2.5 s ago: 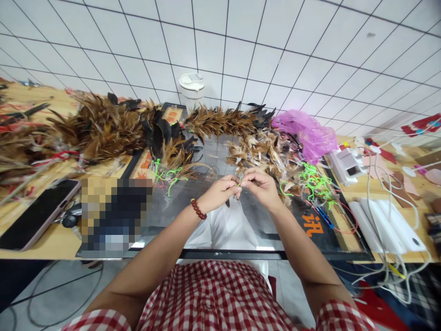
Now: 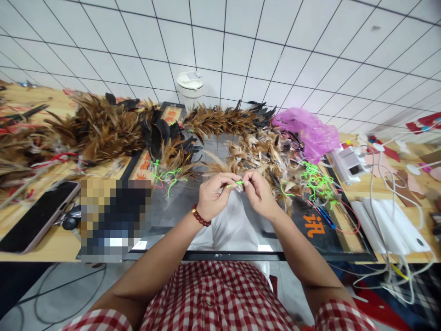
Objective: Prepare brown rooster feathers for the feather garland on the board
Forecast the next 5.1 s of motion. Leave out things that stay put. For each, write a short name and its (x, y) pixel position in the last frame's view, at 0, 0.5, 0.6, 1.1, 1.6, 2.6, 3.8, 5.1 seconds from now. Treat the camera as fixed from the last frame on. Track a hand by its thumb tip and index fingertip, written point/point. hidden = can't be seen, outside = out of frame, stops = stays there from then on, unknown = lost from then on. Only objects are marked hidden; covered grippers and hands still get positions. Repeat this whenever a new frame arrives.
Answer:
brown feather bundle with green tie: (224, 175) (234, 187) (232, 188) (229, 192) (226, 189) (210, 185) (215, 187) (163, 165)
left hand: (235, 185)/(235, 186) (228, 184)/(224, 185) (227, 185)/(223, 187) (216, 193)/(221, 201) (223, 199)/(225, 206) (221, 200)/(221, 207) (217, 198)/(219, 204) (164, 178)/(162, 177)
right hand: (244, 182)/(243, 185) (249, 183)/(245, 179) (248, 184)/(243, 180) (237, 192)/(231, 190) (231, 203)/(223, 202) (226, 202)/(222, 201) (223, 202)/(220, 202) (222, 200)/(220, 199)

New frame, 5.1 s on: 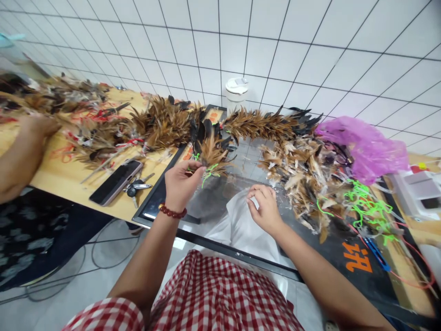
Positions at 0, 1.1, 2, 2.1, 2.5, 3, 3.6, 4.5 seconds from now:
brown feather bundle with green tie: (205, 158) (211, 151) hidden hidden hidden hidden hidden hidden
small bunch of brown feathers: hidden hidden hidden hidden hidden hidden (277, 180) (279, 196)
left hand: (205, 170)/(202, 168) (229, 155)/(227, 153) (212, 174)/(208, 172) (207, 177)/(201, 179) (226, 174)/(223, 174) (250, 164)/(248, 153) (274, 184)/(275, 173) (280, 185)/(276, 180)
right hand: (250, 201)/(248, 199) (255, 168)/(253, 168) (307, 189)/(305, 182) (305, 190)/(301, 184) (312, 191)/(312, 181) (328, 188)/(323, 182) (279, 185)/(276, 184) (279, 189)/(277, 190)

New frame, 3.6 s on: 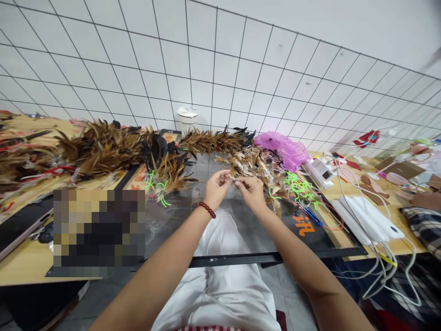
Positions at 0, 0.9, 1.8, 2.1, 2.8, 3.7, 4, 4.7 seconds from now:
small bunch of brown feathers: (234, 179) (238, 190) (237, 193) (237, 192) (221, 182) (217, 184) stops
left hand: (232, 183)/(231, 174) (236, 180)/(233, 178) (238, 181)/(235, 181) (240, 182)/(237, 181) (219, 168)/(216, 170) (220, 169)/(217, 172) stops
right hand: (237, 183)/(235, 184) (236, 183)/(236, 187) (238, 183)/(237, 190) (237, 183)/(235, 190) (258, 167)/(255, 164) (287, 179)/(288, 169) (300, 169)/(299, 167) (257, 187)/(254, 186)

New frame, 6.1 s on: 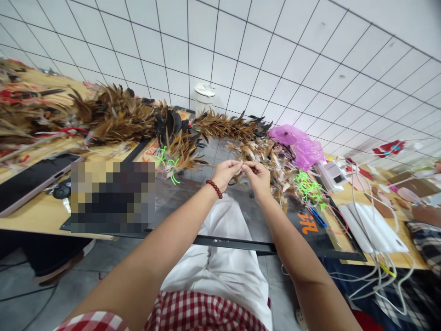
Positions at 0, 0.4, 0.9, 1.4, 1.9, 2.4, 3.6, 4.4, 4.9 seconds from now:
small bunch of brown feathers: (237, 172) (240, 172) (240, 172) (238, 175) (241, 174) (237, 181) (230, 171) (241, 174) (238, 179)
left hand: (246, 164)/(242, 166) (248, 169)/(246, 170) (247, 167)/(244, 169) (246, 168)/(241, 171) (248, 169)/(244, 167) (247, 168)/(245, 173) (235, 156)/(236, 162) (249, 167)/(248, 172) (251, 169)/(247, 176)
right hand: (243, 166)/(243, 166) (247, 166)/(246, 163) (247, 168)/(241, 164) (244, 172)/(235, 166) (248, 170)/(243, 172) (254, 167)/(251, 166) (249, 167)/(248, 171) stops

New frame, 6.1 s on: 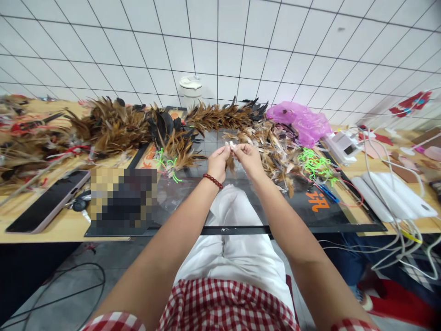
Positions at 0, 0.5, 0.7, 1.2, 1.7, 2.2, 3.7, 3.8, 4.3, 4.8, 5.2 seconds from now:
left hand: (232, 144)/(232, 147) (237, 146)/(235, 153) (243, 150)/(238, 158) (241, 151)/(238, 156) (240, 152)/(239, 158) (226, 144)/(227, 149) (235, 149)/(234, 153) (234, 148)/(233, 153) (228, 146)/(228, 150) (231, 145)/(232, 149) (240, 149)/(241, 153)
right hand: (233, 147)/(234, 150) (238, 147)/(235, 143) (238, 148)/(234, 142) (238, 151)/(235, 150) (249, 143)/(245, 144) (244, 149)/(238, 151) (239, 154)/(239, 156) (239, 155)/(238, 157) (240, 184)/(234, 181) (240, 160)/(245, 163) (238, 163)/(243, 166)

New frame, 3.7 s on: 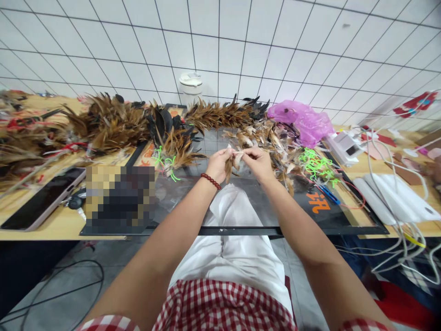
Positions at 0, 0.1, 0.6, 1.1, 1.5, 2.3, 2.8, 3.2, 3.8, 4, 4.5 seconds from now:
small bunch of brown feathers: (229, 164) (228, 163) (226, 164) (228, 163) (234, 165) (237, 168) (238, 166) (231, 162) stops
left hand: (235, 148)/(234, 152) (234, 147)/(233, 152) (228, 144)/(228, 149) (231, 144)/(232, 148) (240, 148)/(241, 152) (248, 157)/(245, 162) (247, 153)/(245, 161) (236, 145)/(234, 152) (234, 144)/(233, 152) (234, 145)/(233, 153) (236, 149)/(238, 152)
right hand: (240, 153)/(239, 155) (239, 154)/(239, 156) (240, 184)/(234, 181) (240, 159)/(245, 163) (238, 162)/(243, 165) (244, 152)/(242, 150) (263, 142)/(261, 144) (276, 144)/(275, 142) (257, 153)/(254, 154) (246, 154)/(247, 156) (241, 153)/(244, 156)

